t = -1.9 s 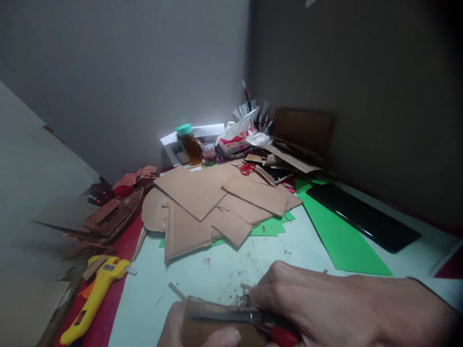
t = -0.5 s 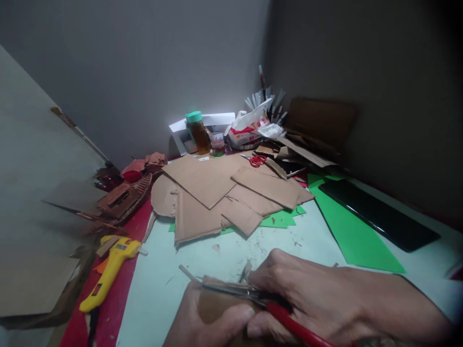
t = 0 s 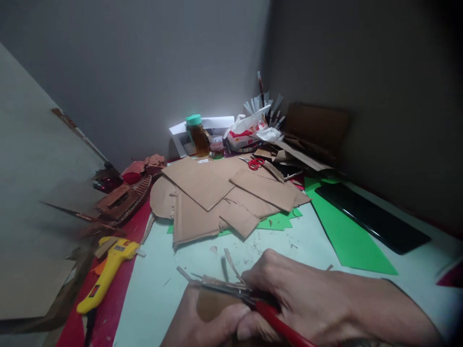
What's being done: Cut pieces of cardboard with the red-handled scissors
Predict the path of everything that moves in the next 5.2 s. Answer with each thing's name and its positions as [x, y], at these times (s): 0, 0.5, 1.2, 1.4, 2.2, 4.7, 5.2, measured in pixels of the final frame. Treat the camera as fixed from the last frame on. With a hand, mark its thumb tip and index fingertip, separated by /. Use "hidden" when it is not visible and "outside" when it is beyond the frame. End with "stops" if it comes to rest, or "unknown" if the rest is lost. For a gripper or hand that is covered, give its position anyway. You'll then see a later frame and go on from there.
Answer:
large red-handled scissors: [256, 303] [253, 301] [252, 300] [250, 298] [245, 292] hidden [347, 222]
rectangular brown cardboard sheet: [217, 313] [228, 332] outside outside outside hidden hidden
left hand: [243, 295]/[234, 277] [242, 296]/[231, 283] [265, 317]/[261, 299] [265, 316]/[259, 313] [271, 320]/[262, 301] unknown
right hand: [243, 344]/[273, 316] outside/[270, 315] [246, 341]/[269, 318] [246, 326]/[267, 310] [245, 312]/[262, 305] unknown

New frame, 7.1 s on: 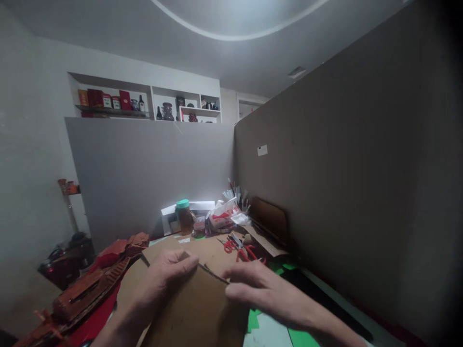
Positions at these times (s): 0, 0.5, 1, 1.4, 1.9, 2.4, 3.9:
rectangular brown cardboard sheet: [199, 313] [190, 278] [198, 248] [213, 261] [218, 261] [218, 262] [214, 298]
left hand: [201, 256]/[197, 274] [162, 234]/[165, 246] [167, 240]/[161, 238] [184, 245]/[175, 236] unknown
right hand: [224, 284]/[220, 294] [237, 245]/[228, 260] [246, 237]/[238, 234] [252, 233]/[244, 231] [252, 234]/[245, 235] [249, 236]/[243, 236] [243, 241]/[231, 248]

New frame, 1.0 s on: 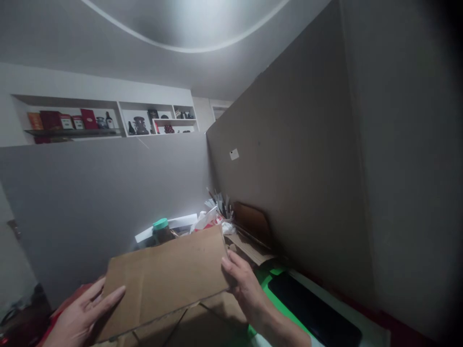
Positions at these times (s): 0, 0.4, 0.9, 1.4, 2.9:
rectangular brown cardboard sheet: [168, 281] [187, 292] [193, 290] [193, 293] [188, 344]
left hand: [126, 282]/[123, 278] [149, 283]/[145, 269] unknown
right hand: [221, 255]/[216, 250] [226, 250]/[221, 246] [227, 250]/[224, 249] [223, 253]/[221, 251] [217, 261]/[208, 270]

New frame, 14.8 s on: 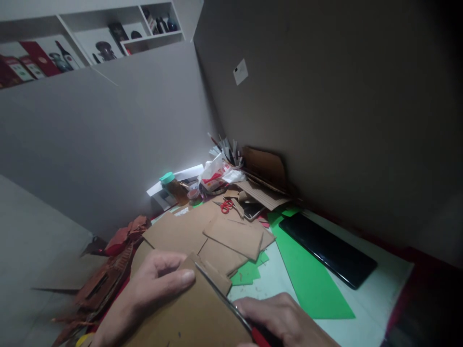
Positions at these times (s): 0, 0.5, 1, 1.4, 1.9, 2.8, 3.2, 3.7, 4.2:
large red-handled scissors: [247, 324] [247, 324] [247, 324] [247, 323] [246, 329] [241, 309] [248, 312] [250, 313] [248, 304]
rectangular brown cardboard sheet: [191, 320] [193, 323] [193, 326] [200, 328] [199, 331] [207, 316] [211, 319] [214, 321] [212, 327]
left hand: [198, 274]/[202, 289] [205, 284]/[197, 307] [206, 282]/[195, 307] [213, 282]/[198, 308] [210, 294]/[192, 324] [223, 278]/[225, 282] [223, 285]/[212, 310] [226, 289]/[215, 313] [218, 293]/[210, 297]

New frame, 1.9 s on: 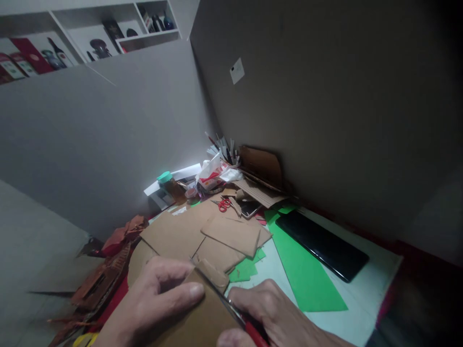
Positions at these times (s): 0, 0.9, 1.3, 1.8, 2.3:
large red-handled scissors: [243, 322] [237, 303] [244, 306] [245, 307] [244, 298]
rectangular brown cardboard sheet: [197, 325] [204, 311] [209, 313] [211, 316] [209, 322]
left hand: [208, 289]/[190, 319] [220, 273]/[222, 278] [221, 280]/[210, 305] [223, 284]/[212, 308] [216, 289]/[208, 293]
right hand: [214, 340]/[233, 344] [212, 334]/[231, 321] [219, 318]/[235, 327] [222, 326]/[234, 334] [219, 301]/[253, 318]

